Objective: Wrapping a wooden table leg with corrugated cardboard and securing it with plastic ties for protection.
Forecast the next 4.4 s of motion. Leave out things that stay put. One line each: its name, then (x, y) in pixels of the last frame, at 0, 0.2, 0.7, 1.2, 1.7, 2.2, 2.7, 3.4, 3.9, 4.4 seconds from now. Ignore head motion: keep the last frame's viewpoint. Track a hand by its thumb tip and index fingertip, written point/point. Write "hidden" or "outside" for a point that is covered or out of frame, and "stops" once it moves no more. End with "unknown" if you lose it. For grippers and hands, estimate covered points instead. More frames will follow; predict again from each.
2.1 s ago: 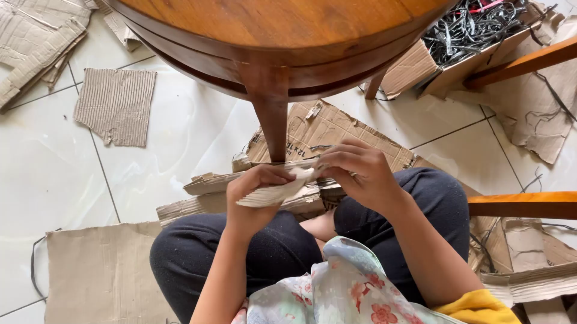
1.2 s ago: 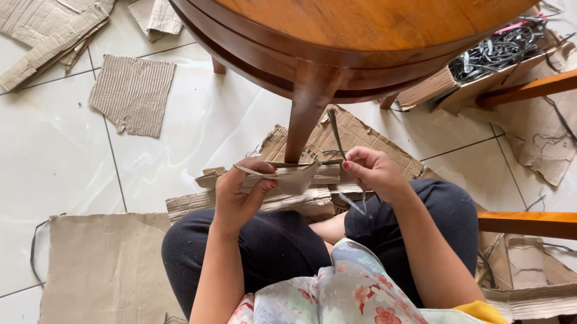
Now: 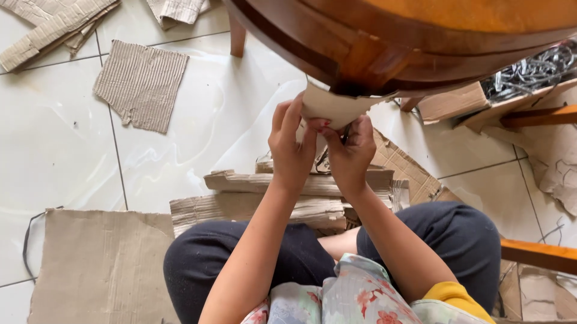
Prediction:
corrugated cardboard strip: (335, 108) (340, 91) (332, 103) (336, 107) (332, 97) (333, 99) (323, 105) (331, 98) (332, 96) (337, 86)
black plastic tie: (326, 157) (330, 147) (381, 108) (353, 140) (323, 98) (293, 56) (293, 83) (289, 122) (314, 98) (351, 122)
left hand: (318, 115)/(302, 94) (326, 103)/(307, 70) (327, 112)/(304, 78) (325, 109)/(307, 106) (318, 102)/(308, 105) (298, 72)/(296, 48) (276, 76)/(284, 70) (290, 133)/(302, 134) (309, 123)/(310, 140) (329, 121)/(347, 111)
right hand: (324, 125)/(342, 124) (329, 122)/(347, 118) (383, 116)/(393, 100) (385, 102)/(376, 97) (323, 101)/(362, 77) (318, 96)/(350, 72) (314, 90)/(354, 66) (312, 86)/(384, 83) (312, 97)/(370, 93) (339, 125)/(366, 114)

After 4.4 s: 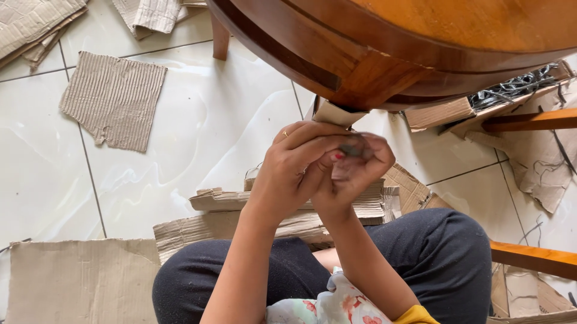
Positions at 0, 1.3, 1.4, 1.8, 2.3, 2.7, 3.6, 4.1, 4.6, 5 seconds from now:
black plastic tie: (350, 149) (341, 142) (341, 140) (327, 137) (329, 144) (330, 137) (325, 136) (319, 131) (322, 131) (338, 130)
left hand: (327, 151)/(346, 140) (327, 138)/(341, 143) (327, 136)/(338, 136) (320, 130)/(315, 110) (305, 140)/(311, 116) (331, 151)/(330, 150) (283, 118)/(294, 123) (278, 117)/(287, 120) (325, 137)/(316, 128) (330, 131)/(332, 137)
right hand: (336, 152)/(363, 139) (342, 148)/(348, 148) (337, 143)/(344, 142) (331, 144)/(333, 146) (339, 150)/(331, 158) (339, 152)/(329, 156) (341, 161)/(347, 166) (355, 134)/(360, 150) (346, 138)/(349, 149) (351, 136)/(354, 152)

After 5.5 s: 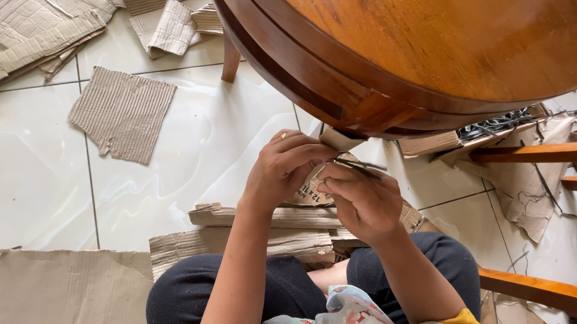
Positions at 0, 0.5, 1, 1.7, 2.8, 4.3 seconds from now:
black plastic tie: (343, 162) (338, 152) (333, 153) (328, 143) (329, 147) (327, 154)
left hand: (325, 150)/(332, 155) (331, 158)/(334, 158) (327, 150)/(324, 152) (329, 147)/(327, 146) (324, 151)/(318, 139) (326, 164)/(299, 130)
right hand: (328, 175)/(328, 189) (339, 161)/(341, 164) (344, 157)/(339, 159) (341, 156)/(335, 153) (339, 156)/(335, 154) (333, 163)/(333, 161)

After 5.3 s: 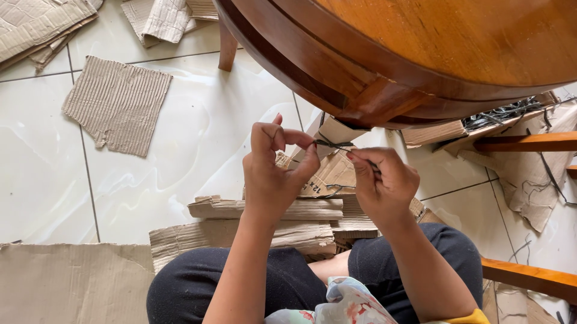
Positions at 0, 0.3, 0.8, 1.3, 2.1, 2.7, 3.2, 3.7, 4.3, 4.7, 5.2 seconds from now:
black plastic tie: (338, 187) (338, 187) (328, 189) (342, 195) (368, 180) (340, 191) (352, 155) (331, 151) (303, 127) (305, 131) (285, 154)
left hand: (310, 146)/(284, 152) (306, 176)/(291, 152) (307, 227)/(307, 214) (306, 218)/(303, 208) (350, 207)/(350, 211) (322, 187)/(318, 194) (311, 162)/(297, 163) (289, 144)/(289, 148) (269, 121)/(276, 121) (280, 125)/(288, 119) (252, 167)/(261, 164)
right hand: (357, 149)/(353, 152) (346, 176)/(362, 153) (331, 195)/(331, 194) (371, 173)/(373, 184) (377, 158)/(359, 159) (335, 202)/(330, 185) (369, 163)/(369, 163) (355, 135)/(354, 139) (342, 141)/(341, 148) (345, 144)/(344, 150) (337, 155)/(333, 150)

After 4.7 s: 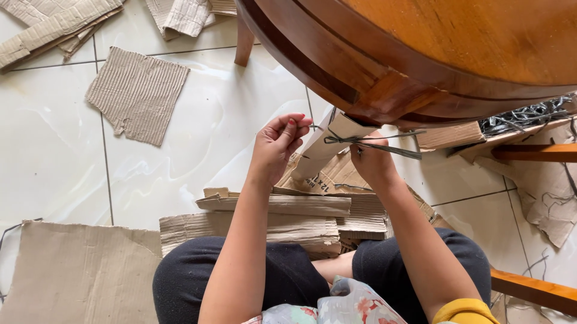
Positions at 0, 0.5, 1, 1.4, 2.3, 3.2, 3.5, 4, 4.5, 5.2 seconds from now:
black plastic tie: (317, 128) (296, 149) (303, 160) (295, 153) (318, 160) (324, 163) stops
left hand: (293, 120)/(302, 115) (263, 161)/(272, 158) (292, 176)/(293, 185) (279, 168)/(278, 179) (321, 179)/(321, 180) (327, 171)/(330, 176) (325, 170)/(330, 175) (326, 176)/(329, 179) (326, 181)/(330, 179) (313, 166)/(314, 165)
right hand: (358, 144)/(356, 149) (349, 154)/(345, 149) (313, 161)/(333, 166) (308, 151)/(332, 160) (321, 169)/(330, 160) (343, 170)/(332, 167) (332, 168)/(330, 167) (331, 173)/(327, 163) (331, 158)/(328, 166) (341, 163)/(337, 177)

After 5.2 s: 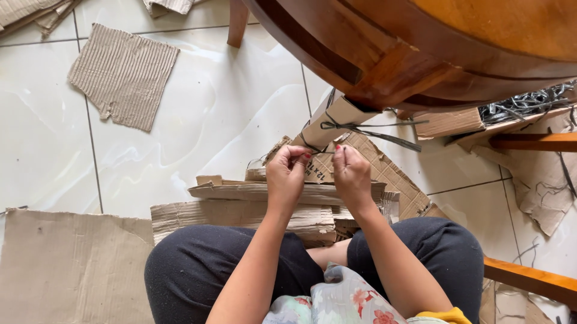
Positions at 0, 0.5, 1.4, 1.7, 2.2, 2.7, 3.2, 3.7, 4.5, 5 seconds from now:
black plastic tie: (320, 151) (321, 147) (319, 144) (353, 152) (356, 153) (354, 153) (358, 155) (358, 157) (353, 154) (349, 152)
left hand: (309, 153)/(310, 152) (295, 139)/(299, 139) (301, 121)/(305, 124) (338, 134)/(341, 135) (344, 146)/(337, 137) (346, 148)/(344, 145) (350, 157)/(353, 161) (352, 160)/(354, 161) (352, 159)/(350, 158) (352, 157)/(340, 147)
right hand: (338, 150)/(334, 165) (345, 164)/(339, 168) (336, 164)/(337, 168) (372, 170)/(374, 175) (366, 164)/(366, 167) (367, 163)/(365, 167) (371, 168)/(367, 172) (355, 185)/(352, 187) (365, 159)/(358, 161) (366, 159)/(357, 156)

